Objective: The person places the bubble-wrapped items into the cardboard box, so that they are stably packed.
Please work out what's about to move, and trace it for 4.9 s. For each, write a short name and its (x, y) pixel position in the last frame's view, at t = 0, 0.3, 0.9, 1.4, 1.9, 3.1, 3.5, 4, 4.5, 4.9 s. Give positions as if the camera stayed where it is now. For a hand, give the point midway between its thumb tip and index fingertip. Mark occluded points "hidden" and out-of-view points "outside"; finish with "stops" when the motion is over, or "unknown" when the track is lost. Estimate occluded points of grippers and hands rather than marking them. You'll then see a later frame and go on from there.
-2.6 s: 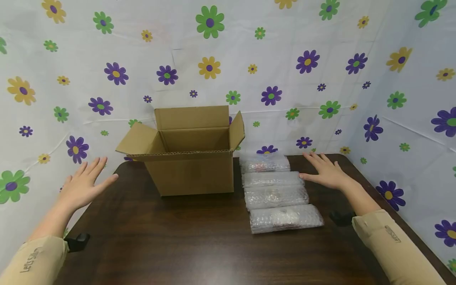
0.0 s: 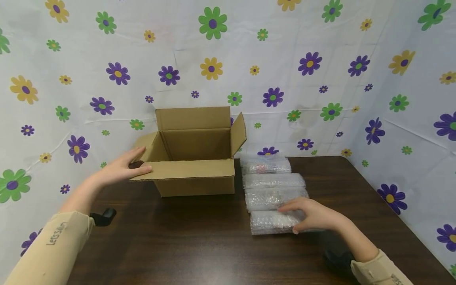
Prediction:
long bubble-wrapped item: (286, 221) (286, 221) (286, 223) (286, 221) (285, 213) (278, 196) (275, 188) (263, 177) (244, 165) (221, 152)
right hand: (287, 223) (286, 224) (285, 225) (285, 224) (285, 215) (278, 195) (275, 186) (262, 175) (243, 161) (224, 148)

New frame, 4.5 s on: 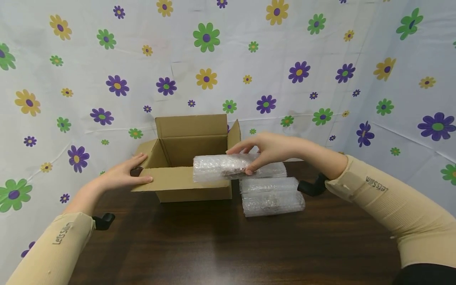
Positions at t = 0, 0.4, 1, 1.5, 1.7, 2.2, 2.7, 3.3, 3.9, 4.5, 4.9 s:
long bubble-wrapped item: (238, 168) (216, 156) (201, 147) (195, 143) (192, 144) (187, 146) (186, 150) (187, 154) (189, 157) (191, 162) hidden
right hand: (236, 164) (218, 152) (201, 145) (193, 141) (190, 141) (184, 143) (183, 148) (183, 152) (185, 155) stops

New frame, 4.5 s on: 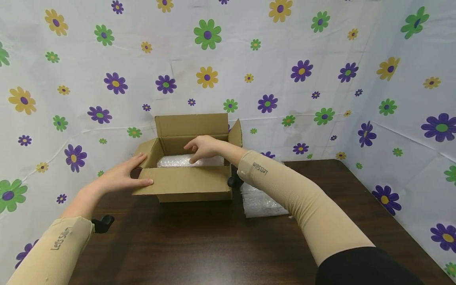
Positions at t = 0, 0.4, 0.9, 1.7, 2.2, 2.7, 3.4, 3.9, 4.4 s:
right hand: (185, 156) (187, 155) (193, 149) (263, 176) (268, 192) (270, 201) (269, 204) stops

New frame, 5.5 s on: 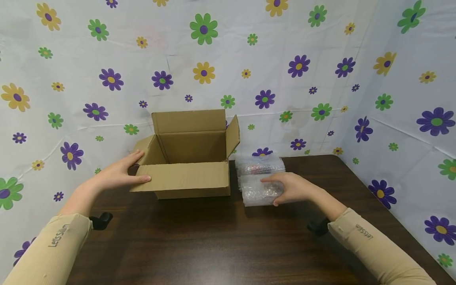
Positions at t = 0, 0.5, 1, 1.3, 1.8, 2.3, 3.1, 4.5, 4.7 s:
thick bubble-wrapped item: (273, 192) (273, 190) (272, 187) (271, 183) (272, 173) (270, 166) (241, 148) (188, 131) (187, 130)
right hand: (267, 195) (268, 192) (266, 190) (267, 185) (267, 176) (264, 166) (237, 149) (179, 130) (178, 128)

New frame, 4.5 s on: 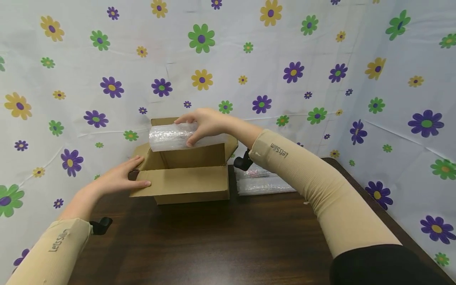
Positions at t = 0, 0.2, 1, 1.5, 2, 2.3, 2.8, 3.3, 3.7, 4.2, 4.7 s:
thick bubble-wrapped item: (187, 135) (186, 134) (185, 136) (188, 141) (188, 141) (188, 143) (189, 142) (190, 145) (191, 145) (198, 164) (198, 164)
right hand: (179, 135) (177, 132) (177, 134) (180, 138) (181, 139) (180, 140) (182, 141) (182, 143) (184, 143) (184, 138) (185, 135)

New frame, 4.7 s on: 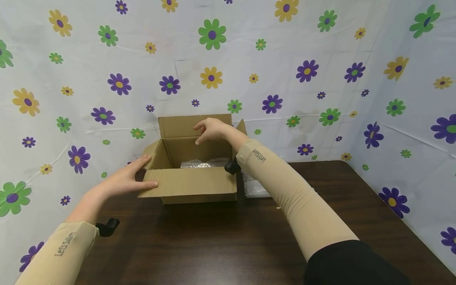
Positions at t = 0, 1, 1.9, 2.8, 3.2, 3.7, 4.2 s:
slim bubble-wrapped item: (259, 189) (259, 189) (259, 189) (259, 189) (277, 189) stops
right hand: (193, 135) (225, 125) (262, 170) (270, 183) (269, 186) (269, 190) (269, 192)

